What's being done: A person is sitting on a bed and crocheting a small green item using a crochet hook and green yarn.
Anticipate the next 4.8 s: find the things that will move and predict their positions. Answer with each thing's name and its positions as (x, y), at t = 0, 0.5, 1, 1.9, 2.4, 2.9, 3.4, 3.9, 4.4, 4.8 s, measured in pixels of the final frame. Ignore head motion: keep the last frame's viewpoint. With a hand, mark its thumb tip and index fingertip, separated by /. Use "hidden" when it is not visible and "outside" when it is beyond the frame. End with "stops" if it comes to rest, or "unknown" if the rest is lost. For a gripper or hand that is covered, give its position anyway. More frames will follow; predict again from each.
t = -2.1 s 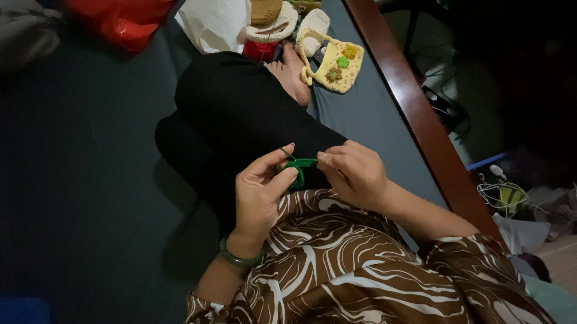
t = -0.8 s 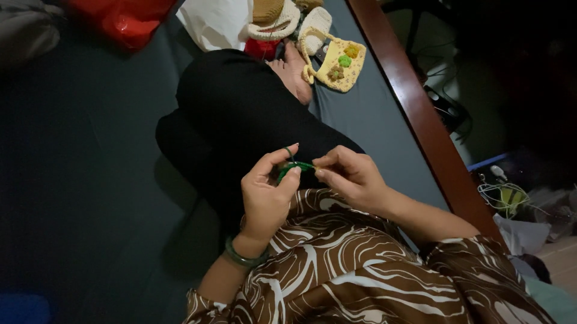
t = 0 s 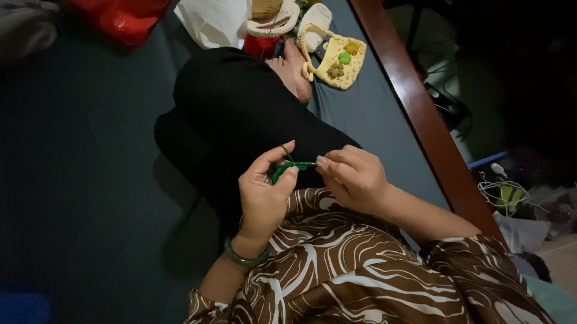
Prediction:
small green crochet piece with yarn: (283, 169) (282, 170) (291, 170) (310, 220) (308, 184) (308, 167) (302, 169) (300, 169) (297, 169) (293, 168)
yellow-handled crochet hook: (317, 164) (320, 168) (319, 169) (325, 212) (323, 178) (318, 163) (324, 159) stops
left hand: (296, 168)/(292, 144) (294, 170)/(292, 146) (301, 170)/(302, 149) (316, 231)/(317, 182) (303, 180)/(302, 151) (305, 162)/(294, 131) (300, 164)/(285, 133) (301, 166)/(288, 134) (297, 166)/(286, 136) (294, 164)/(285, 134)
right hand: (321, 166)/(316, 161) (320, 167)/(321, 169) (325, 173)/(306, 162) (347, 209)/(322, 210) (330, 180)/(308, 169) (320, 167)/(314, 143) (322, 164)/(329, 137) (321, 163)/(327, 135) (323, 160)/(328, 134) (327, 165)/(328, 137)

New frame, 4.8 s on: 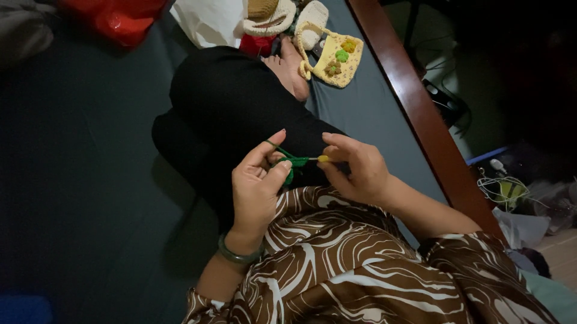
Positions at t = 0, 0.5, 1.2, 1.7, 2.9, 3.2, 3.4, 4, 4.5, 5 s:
small green crochet piece with yarn: (290, 167) (291, 167) (290, 175) (299, 169) (287, 166) (297, 163) (309, 165) (303, 185) (306, 184) (306, 167)
yellow-handled crochet hook: (325, 158) (324, 166) (313, 168) (317, 161) (325, 164) (322, 165) (332, 165) (326, 183) (324, 181) (322, 161)
left hand: (291, 164)/(282, 134) (296, 166)/(293, 139) (297, 170)/(306, 141) (292, 163)/(284, 134) (293, 165)/(290, 138) (299, 166)/(301, 143) (303, 169)/(306, 155) (309, 186)/(307, 152) (305, 181)/(304, 138) (303, 168)/(286, 133)
right hand: (324, 164)/(325, 136) (325, 167)/(314, 138) (318, 173)/(303, 165) (317, 166)/(316, 141) (325, 166)/(320, 137) (327, 166)/(306, 154) (335, 165)/(314, 149) (337, 183)/(312, 174) (327, 178)/(304, 171) (322, 164)/(320, 143)

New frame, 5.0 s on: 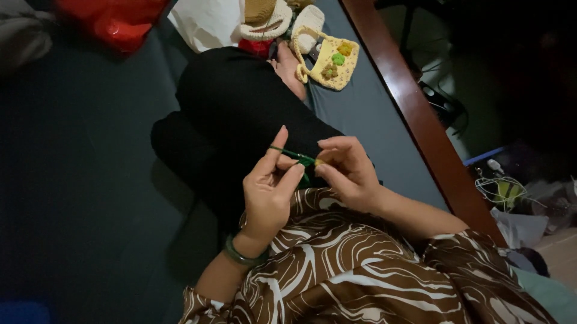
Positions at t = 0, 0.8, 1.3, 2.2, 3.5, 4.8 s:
yellow-handled crochet hook: (319, 162) (323, 160) (325, 165) (320, 175) (322, 165) (329, 169)
left hand: (300, 169)/(283, 135) (294, 167)/(278, 133) (293, 170)/(282, 137) (300, 174)/(299, 142) (294, 173)/(282, 140) (302, 176)/(300, 148)
right hand: (320, 165)/(317, 145) (321, 163)/(325, 139) (324, 171)/(322, 141) (323, 174)/(304, 167) (318, 168)/(323, 139) (331, 165)/(310, 149)

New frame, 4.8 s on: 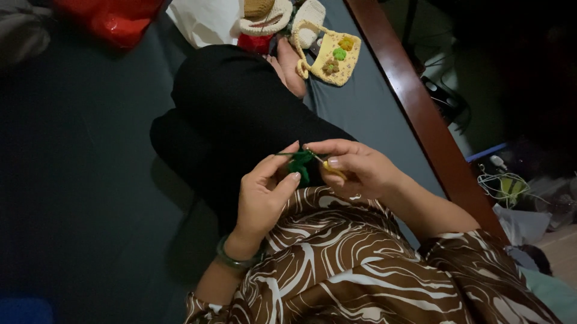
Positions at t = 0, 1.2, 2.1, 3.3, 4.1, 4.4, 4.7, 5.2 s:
small green crochet piece with yarn: (300, 166) (297, 181) (302, 170) (291, 172) (287, 174) (298, 159) (304, 155) (299, 158)
yellow-handled crochet hook: (328, 167) (318, 173) (316, 159) (322, 161) (327, 173) (329, 166) (331, 155) (331, 152)
left hand: (300, 174)/(298, 145) (292, 173)/(265, 126) (298, 165)/(270, 122) (287, 171)/(265, 123) (283, 171)/(275, 126) (295, 165)/(284, 123) (305, 164)/(294, 124) (298, 162)/(285, 121)
right hand: (330, 163)/(309, 146) (322, 172)/(300, 159) (319, 162)/(317, 137) (321, 168)/(323, 139) (326, 175)/(312, 145) (330, 160)/(307, 141) (336, 150)/(314, 130) (334, 147)/(315, 129)

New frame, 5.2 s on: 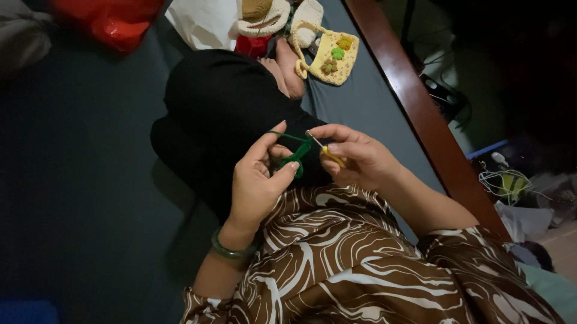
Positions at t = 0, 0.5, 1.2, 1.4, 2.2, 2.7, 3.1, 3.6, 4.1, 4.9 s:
yellow-handled crochet hook: (328, 153) (325, 157) (317, 151) (317, 152) (314, 146) (315, 146) (315, 145) (314, 147) (313, 149) (313, 153)
left hand: (295, 164)/(282, 123) (297, 164)/(288, 126) (300, 162)/(293, 130) (295, 162)/(292, 130) (297, 168)/(293, 131) (298, 168)/(296, 130) (299, 166)/(297, 129) (292, 161)/(292, 129) stops
right hand: (331, 148)/(312, 130) (328, 154)/(310, 135) (319, 147)/(303, 134) (319, 149)/(305, 136) (312, 150)/(309, 149) (311, 154)/(311, 152) (312, 152)/(310, 151) (309, 154)/(306, 152) (308, 155)/(306, 154) (306, 158)/(303, 157)

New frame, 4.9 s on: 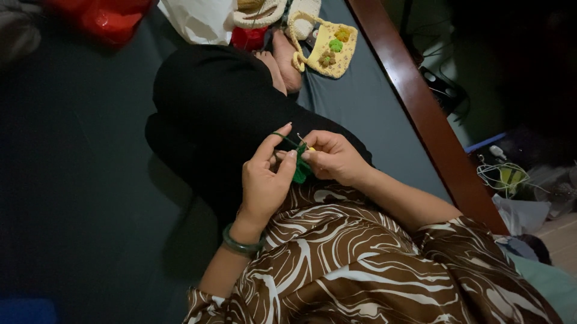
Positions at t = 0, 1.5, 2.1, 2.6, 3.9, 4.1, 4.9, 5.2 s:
small green crochet piece with yarn: (301, 165) (303, 165) (306, 157) (301, 150) (314, 142) (312, 140) (304, 126) (287, 105)
yellow-handled crochet hook: (311, 149) (310, 153) (312, 147) (315, 143) (333, 133) (332, 131) (326, 114) (308, 99)
left hand: (290, 155)/(289, 129) (285, 159)/(285, 125) (287, 158)/(290, 136) (242, 248)/(220, 228) (224, 225)/(215, 211) (216, 217)/(206, 207) (263, 174)/(255, 165) (204, 91)/(197, 87)
right hand: (304, 155)/(301, 154) (310, 151)/(300, 143) (312, 142)/(301, 136) (314, 135)/(305, 135) (319, 140)/(320, 128) (317, 140)/(318, 126) (310, 126)/(299, 106) (294, 107)/(286, 76)

